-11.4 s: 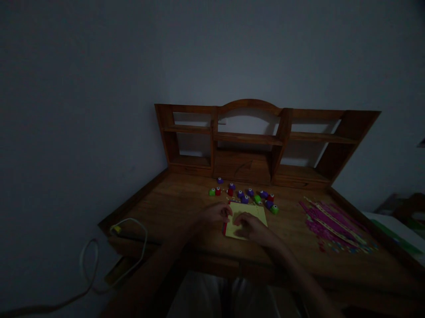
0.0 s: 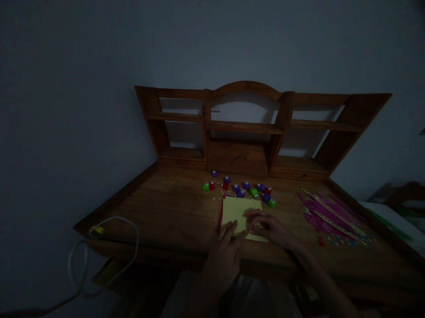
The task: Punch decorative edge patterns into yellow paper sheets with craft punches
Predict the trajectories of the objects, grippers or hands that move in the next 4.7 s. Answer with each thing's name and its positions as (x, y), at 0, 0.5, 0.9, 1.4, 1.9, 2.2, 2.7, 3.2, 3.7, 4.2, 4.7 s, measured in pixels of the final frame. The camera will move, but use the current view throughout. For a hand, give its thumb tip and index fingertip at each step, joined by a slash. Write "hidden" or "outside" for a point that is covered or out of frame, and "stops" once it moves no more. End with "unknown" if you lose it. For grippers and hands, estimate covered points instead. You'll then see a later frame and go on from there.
narrow punched yellow paper strip: (247, 229) (249, 229) (250, 228) (252, 231) (254, 227) (254, 230) (255, 233) (257, 230) (259, 231) (262, 246) (259, 235)
left hand: (234, 249)/(249, 231) (235, 249)/(247, 232) (234, 246)/(243, 227) (237, 256)/(250, 233) (239, 259)/(251, 231) (244, 256)/(253, 227) stops
right hand: (252, 232)/(250, 231) (253, 233)/(251, 233) (258, 234)/(250, 222) (257, 233)/(259, 237) (258, 232)/(253, 221) (256, 231)/(254, 230) (256, 232)/(256, 234) (261, 233)/(256, 228) (260, 232)/(259, 234) stops

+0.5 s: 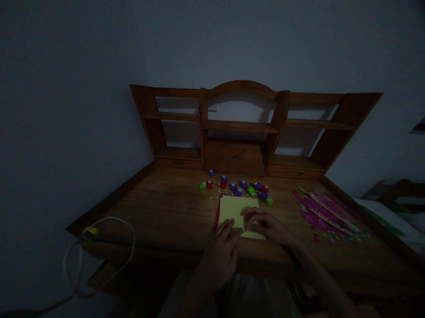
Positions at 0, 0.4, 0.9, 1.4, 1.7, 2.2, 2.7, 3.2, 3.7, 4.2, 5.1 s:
narrow punched yellow paper strip: (246, 227) (247, 226) (249, 229) (251, 225) (250, 227) (252, 230) (254, 228) (256, 229) (259, 243) (256, 232) (293, 229)
left hand: (232, 247)/(244, 230) (231, 244)/(240, 225) (234, 254)/(247, 230) (236, 256)/(248, 228) (241, 254)/(249, 225) (243, 253)/(248, 227) (242, 253)/(251, 226) (244, 253)/(251, 228) (243, 254)/(250, 229) (243, 253)/(250, 229) (238, 237)/(240, 226)
right hand: (250, 230)/(248, 230) (255, 232)/(247, 220) (254, 231)/(256, 234) (255, 230)/(250, 219) (252, 229)/(251, 227) (253, 229)/(252, 231) (258, 231)/(253, 226) (256, 229)/(256, 231) stops

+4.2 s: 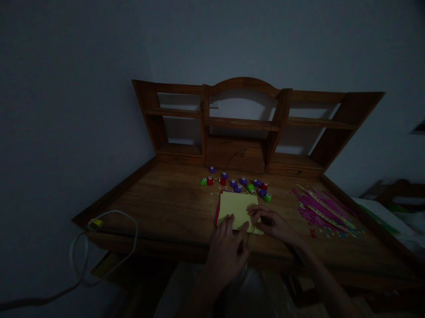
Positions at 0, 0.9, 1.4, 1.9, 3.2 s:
yellow paper sheet with punched edge: (240, 211) (240, 212) (242, 212) (267, 243) (281, 263)
narrow punched yellow paper strip: (254, 227) (294, 222) (322, 218) stops
left hand: (242, 246)/(249, 224) (237, 231)/(239, 221) (241, 216)/(245, 218) (251, 235)/(247, 227) (247, 237)/(248, 242)

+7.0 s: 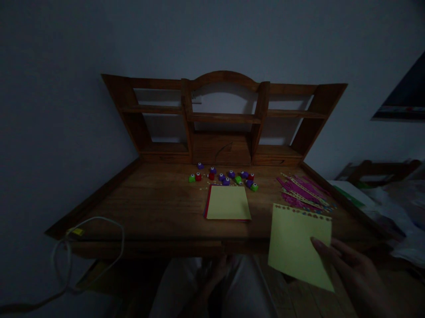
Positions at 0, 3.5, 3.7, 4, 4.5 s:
yellow paper sheet with punched edge: (301, 245) (282, 215) (254, 201) (227, 200) (227, 200)
right hand: (316, 243)/(312, 243) (294, 224)/(293, 225) (267, 207)/(259, 203) (242, 202)/(233, 201) (245, 210)/(237, 187)

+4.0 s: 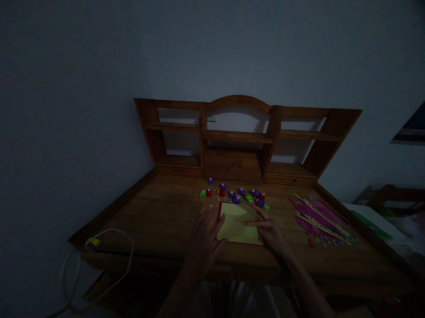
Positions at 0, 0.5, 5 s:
left hand: (222, 236)/(225, 219) (223, 238)/(229, 233) (240, 248)/(245, 236)
right hand: (255, 225)/(246, 224) (257, 233)/(249, 208) (250, 229)/(246, 231)

